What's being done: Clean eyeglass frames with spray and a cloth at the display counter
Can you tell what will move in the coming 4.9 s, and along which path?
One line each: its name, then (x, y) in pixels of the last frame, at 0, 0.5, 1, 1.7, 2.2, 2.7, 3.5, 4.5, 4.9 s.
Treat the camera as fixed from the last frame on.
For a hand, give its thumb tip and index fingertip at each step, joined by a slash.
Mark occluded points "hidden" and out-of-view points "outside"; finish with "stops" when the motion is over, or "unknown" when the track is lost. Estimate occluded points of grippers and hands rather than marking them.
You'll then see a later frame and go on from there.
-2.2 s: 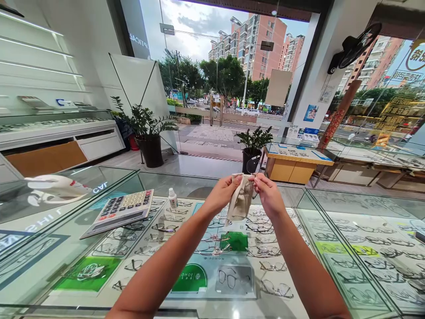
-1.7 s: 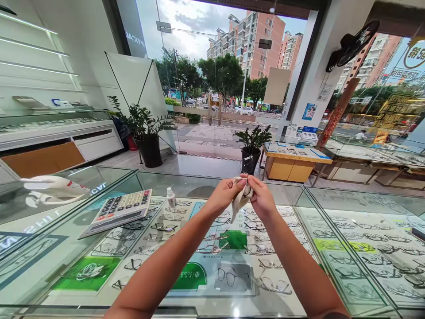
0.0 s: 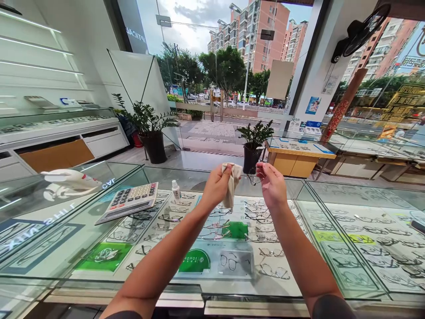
thin dark-rimmed eyeglasses: (256, 172) (269, 179) (273, 188) (262, 187) (242, 165) (239, 164) (237, 163) (236, 162) (238, 166)
cream cleaning cloth: (231, 183) (181, 214) (150, 234) stops
left hand: (234, 164)/(236, 172) (179, 203)/(183, 202) (200, 198)/(198, 185) (254, 195)/(257, 176) (237, 173)/(232, 158) (236, 170)/(230, 154) (235, 169)/(221, 158) (230, 167)/(215, 155) (234, 169)/(220, 159)
right hand: (263, 165)/(258, 166) (268, 170)/(266, 176) (266, 179)/(265, 187) (262, 186)/(265, 195) (258, 175)/(263, 161) (255, 171)/(259, 160) (254, 170)/(256, 159) (255, 172)/(259, 159) (264, 164)/(263, 164)

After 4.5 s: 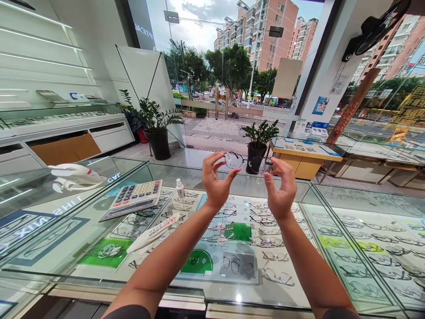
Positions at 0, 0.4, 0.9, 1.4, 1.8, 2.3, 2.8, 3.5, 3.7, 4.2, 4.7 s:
thin dark-rimmed eyeglasses: (246, 163) (247, 167) (248, 165) (249, 167) (251, 171) (254, 175) (255, 178) (252, 171) (256, 177) (278, 202) (277, 218)
left hand: (240, 168)/(224, 155) (243, 171)/(228, 159) (243, 173)/(229, 158) (244, 171)/(232, 157) (247, 174)/(240, 156) (253, 181)/(252, 161) (254, 184)/(251, 165) (255, 178)/(251, 181) (258, 179)/(254, 183) (270, 202)/(269, 203) (268, 228)/(269, 229)
right hand: (266, 174)/(271, 160) (275, 166)/(273, 166) (276, 170)/(275, 168) (276, 172)/(276, 169) (266, 175)/(264, 168) (263, 176)/(261, 180) (261, 179)/(258, 183) (255, 179)/(251, 178) (260, 183)/(256, 182) (308, 194)/(304, 203) (303, 195)/(299, 204)

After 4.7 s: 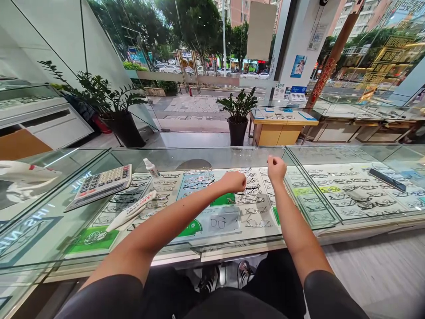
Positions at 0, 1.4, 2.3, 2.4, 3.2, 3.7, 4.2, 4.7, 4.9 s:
thin dark-rimmed eyeglasses: (248, 180) (246, 174) (200, 134) (201, 137) (194, 140) (193, 140) (202, 140) (205, 139) (205, 131)
left hand: (241, 189)/(242, 189) (239, 177)/(240, 178) (197, 131)/(200, 135) (199, 132)/(202, 136) (195, 137)/(196, 142) (194, 137)/(195, 141) (202, 138)/(204, 141) (205, 139)/(205, 142) (195, 131)/(195, 135)
right hand: (271, 156)/(268, 165) (274, 150)/(279, 165) (206, 134)/(211, 140) (204, 137)/(209, 140) (231, 126)/(232, 130) (230, 129)/(231, 131) (209, 136)/(216, 139) (214, 138)/(220, 139) (221, 142)/(222, 141)

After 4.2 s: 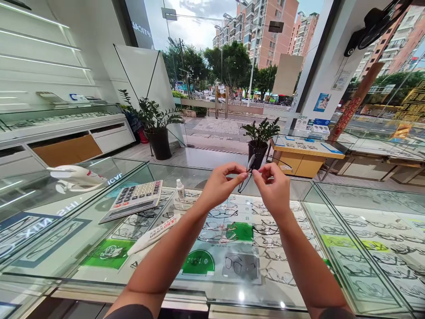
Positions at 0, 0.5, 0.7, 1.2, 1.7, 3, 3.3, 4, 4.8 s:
thin dark-rimmed eyeglasses: (247, 175) (249, 174) (249, 165) (246, 172) (250, 170) (246, 180) (242, 181) (253, 168) (259, 191)
small white spray bottle: (181, 190) (181, 190) (181, 190) (181, 190) (181, 190) (230, 173) (230, 174) (238, 178) (199, 173)
left hand: (250, 173)/(247, 175) (251, 174)/(249, 176) (243, 166)/(240, 168) (247, 171)/(245, 174) (205, 167)/(191, 154) (234, 160)/(234, 180) (235, 163)/(232, 179) (246, 174)/(236, 186) (202, 179)/(202, 176)
right hand: (255, 172)/(260, 175) (258, 173)/(263, 175) (261, 176)/(263, 175) (243, 182)/(242, 175) (249, 175)/(245, 169) (246, 180)/(240, 186) (242, 182)/(237, 188) (252, 171)/(245, 174) (258, 190)/(252, 195)

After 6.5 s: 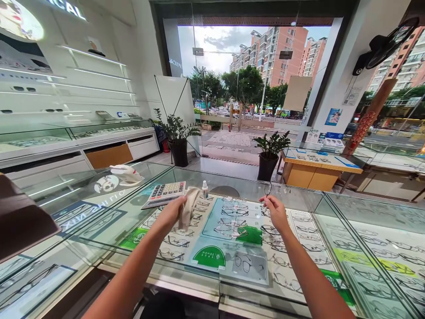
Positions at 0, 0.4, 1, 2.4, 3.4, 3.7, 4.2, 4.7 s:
thin dark-rimmed eyeglasses: (267, 198) (271, 178) (274, 168) (265, 172) (268, 169) stops
cream cleaning cloth: (188, 206) (233, 186) (258, 179) (254, 182) (264, 184) (263, 185) (260, 184) (260, 184)
left hand: (190, 194)/(189, 201) (238, 172)/(236, 178) (261, 169)/(259, 172) (265, 171)/(265, 176) (266, 176)/(265, 183) (266, 177)/(267, 183) (271, 180)/(266, 181) (270, 179)/(268, 179)
right hand: (264, 197)/(260, 202) (271, 178)/(266, 186) (275, 166)/(268, 170) (264, 170)/(258, 181) (268, 169)/(261, 168) stops

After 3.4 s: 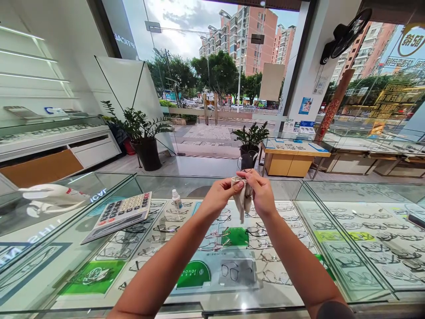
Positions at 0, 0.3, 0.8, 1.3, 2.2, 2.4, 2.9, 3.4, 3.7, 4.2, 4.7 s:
thin dark-rimmed eyeglasses: (246, 173) (246, 174) (244, 173) (247, 175) (255, 175) (255, 184) (245, 186) (245, 185) (234, 171) stops
cream cleaning cloth: (242, 196) (241, 198) (237, 197) (238, 197) (223, 196) (213, 179) (210, 178) (207, 177) stops
left hand: (245, 183)/(244, 190) (244, 185)/(247, 190) (251, 188)/(246, 187) (249, 187)/(247, 185) (228, 169)/(230, 178) (224, 170)/(217, 186) (244, 195)/(239, 173) (240, 195)/(235, 172) (231, 180)/(219, 163) stops
right hand: (247, 174)/(238, 173) (247, 174)/(238, 173) (246, 174)/(237, 172) (247, 175)/(238, 175) (264, 166)/(256, 170) (256, 172)/(252, 183) (249, 185)/(251, 201) (252, 182)/(251, 183) (250, 184)/(256, 164) (251, 179)/(255, 164) (253, 177)/(255, 161)

